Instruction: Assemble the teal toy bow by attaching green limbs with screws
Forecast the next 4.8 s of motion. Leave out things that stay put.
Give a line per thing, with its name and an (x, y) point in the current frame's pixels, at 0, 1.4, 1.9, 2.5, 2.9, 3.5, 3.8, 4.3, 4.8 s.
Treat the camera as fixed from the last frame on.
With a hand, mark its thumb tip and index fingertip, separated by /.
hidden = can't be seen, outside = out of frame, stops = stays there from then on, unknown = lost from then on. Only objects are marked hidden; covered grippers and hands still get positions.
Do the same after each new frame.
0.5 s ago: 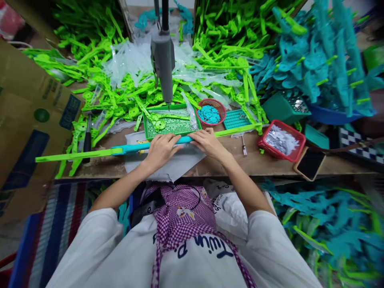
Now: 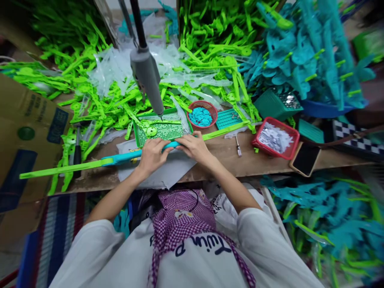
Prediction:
teal toy bow with green limbs: (170, 146) (157, 163) (155, 161) (152, 159) (152, 160) (160, 168) (163, 166) (164, 169) (165, 166)
left hand: (173, 148)/(171, 143) (174, 152)/(171, 159) (118, 168)/(118, 160) (77, 175)/(65, 165) (66, 172)/(69, 166) (106, 180)/(104, 174) (154, 170)/(155, 159) (152, 172)/(156, 166) (157, 173)/(160, 164)
right hand: (177, 146)/(175, 142) (207, 174)/(198, 166) (203, 162)/(196, 153) (200, 159)/(195, 149) (201, 160)/(196, 151) (199, 176)/(198, 167) (199, 175)/(199, 166) (247, 166)/(245, 157) (254, 149)/(238, 148)

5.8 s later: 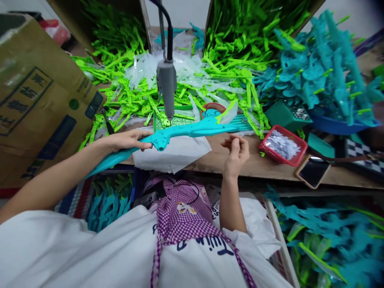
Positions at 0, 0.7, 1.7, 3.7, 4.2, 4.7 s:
teal toy bow with green limbs: (160, 140) (144, 163) (91, 245) hidden hidden hidden
left hand: (155, 139)/(160, 138) (132, 175)/(136, 169) (83, 235)/(79, 236) unknown
right hand: (236, 137)/(231, 136) (221, 146)/(212, 148) (139, 193)/(145, 192) (167, 174)/(167, 177) (143, 175)/(142, 165) (180, 163)/(176, 165)

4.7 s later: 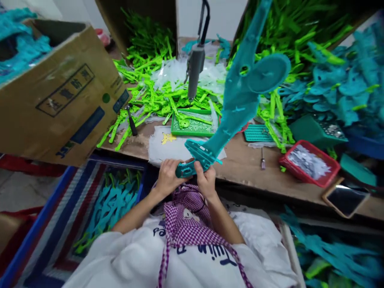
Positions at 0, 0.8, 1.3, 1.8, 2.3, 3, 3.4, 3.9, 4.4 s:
teal bow body half shell: (207, 150) (208, 110) (215, 115) (212, 114) stops
teal slotted tray of button cells: (259, 133) (259, 128) (249, 144) stops
left hand: (190, 176)/(184, 163) (210, 143)/(206, 135) stops
right hand: (196, 161)/(191, 163) (252, 137)/(249, 134) (254, 158)/(248, 158) (249, 138)/(246, 137) (246, 137)/(242, 138) (216, 134)/(214, 128) (210, 134)/(204, 132) (249, 136)/(246, 139) (211, 134)/(209, 135)

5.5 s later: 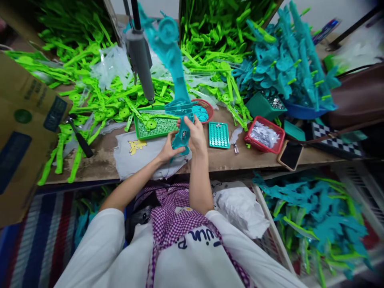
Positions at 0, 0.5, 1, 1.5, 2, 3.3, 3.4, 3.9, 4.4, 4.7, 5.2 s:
teal bow body half shell: (182, 106) (215, 127) (206, 156) (167, 158) (161, 157) (160, 157) (161, 158) (160, 157) (165, 163) (164, 155) (162, 153)
thin electrical wire: hidden (163, 160) (159, 193) (117, 184) (153, 166) (143, 153) (145, 153) (148, 152) (175, 151) (162, 149) (177, 151)
left hand: (183, 147)/(182, 134) (174, 159)/(186, 159) (160, 194)/(161, 197) (117, 191)/(122, 180) (150, 156)/(145, 141) (123, 159)/(125, 156) (123, 159)/(125, 157) (126, 165)/(128, 162) (140, 180)/(137, 167) (146, 164)/(148, 155) (177, 158)/(180, 157)
right hand: (185, 116)/(185, 116) (209, 135)/(210, 130) (210, 160)/(212, 158) (174, 154)/(171, 153) (159, 175)/(157, 179) (167, 150)/(166, 141) (164, 148)/(162, 144) (171, 145)/(167, 142) (174, 149)/(173, 147) (175, 150)/(174, 149) (177, 149)/(175, 150)

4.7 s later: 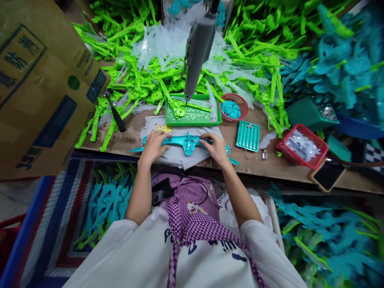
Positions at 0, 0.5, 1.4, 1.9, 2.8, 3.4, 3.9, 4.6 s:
thin electrical wire: (187, 138) (202, 142) (184, 143) (171, 145) (188, 164) (194, 169) (207, 148) (200, 150)
left hand: (169, 149)/(172, 140) (202, 149)/(204, 149) (149, 151)/(154, 149) (163, 151)/(171, 147) (186, 169)/(190, 162) (188, 161)/(188, 165) (187, 152)/(184, 150) (188, 147)/(189, 149)
right hand: (200, 141)/(200, 140) (202, 140)/(200, 141) (220, 137)/(220, 140) (223, 133)/(223, 123) (188, 164)/(190, 171) (199, 171)/(195, 172) (216, 150)/(212, 150) (203, 151)/(202, 157)

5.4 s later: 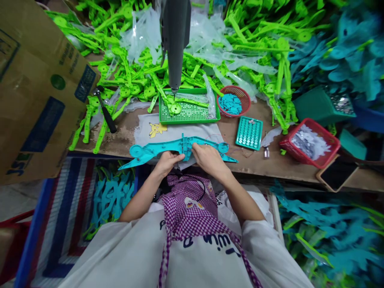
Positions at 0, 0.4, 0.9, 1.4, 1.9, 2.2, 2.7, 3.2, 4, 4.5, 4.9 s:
thin electrical wire: (191, 147) (191, 148) (190, 147) (184, 143) (183, 141) (181, 142) (178, 144) (175, 145) (171, 142) (159, 136) (157, 139)
left hand: (187, 156)/(185, 145) (187, 156)/(186, 144) (186, 156)/(185, 148) (177, 144)/(176, 145) (171, 142)/(170, 143) (170, 143)/(168, 143) (166, 144)/(164, 145) (165, 144)/(164, 144) (159, 137)/(156, 139) (136, 136)/(132, 136) (120, 138)/(115, 139)
right hand: (193, 150)/(192, 152) (193, 150)/(192, 154) (190, 149)/(189, 148) (189, 147)/(190, 146) (194, 147)/(190, 145) (191, 148)/(188, 148) (190, 146)/(187, 143) (196, 151)/(186, 150) (192, 149)/(186, 147) (227, 137)/(225, 133) (200, 140)/(201, 142)

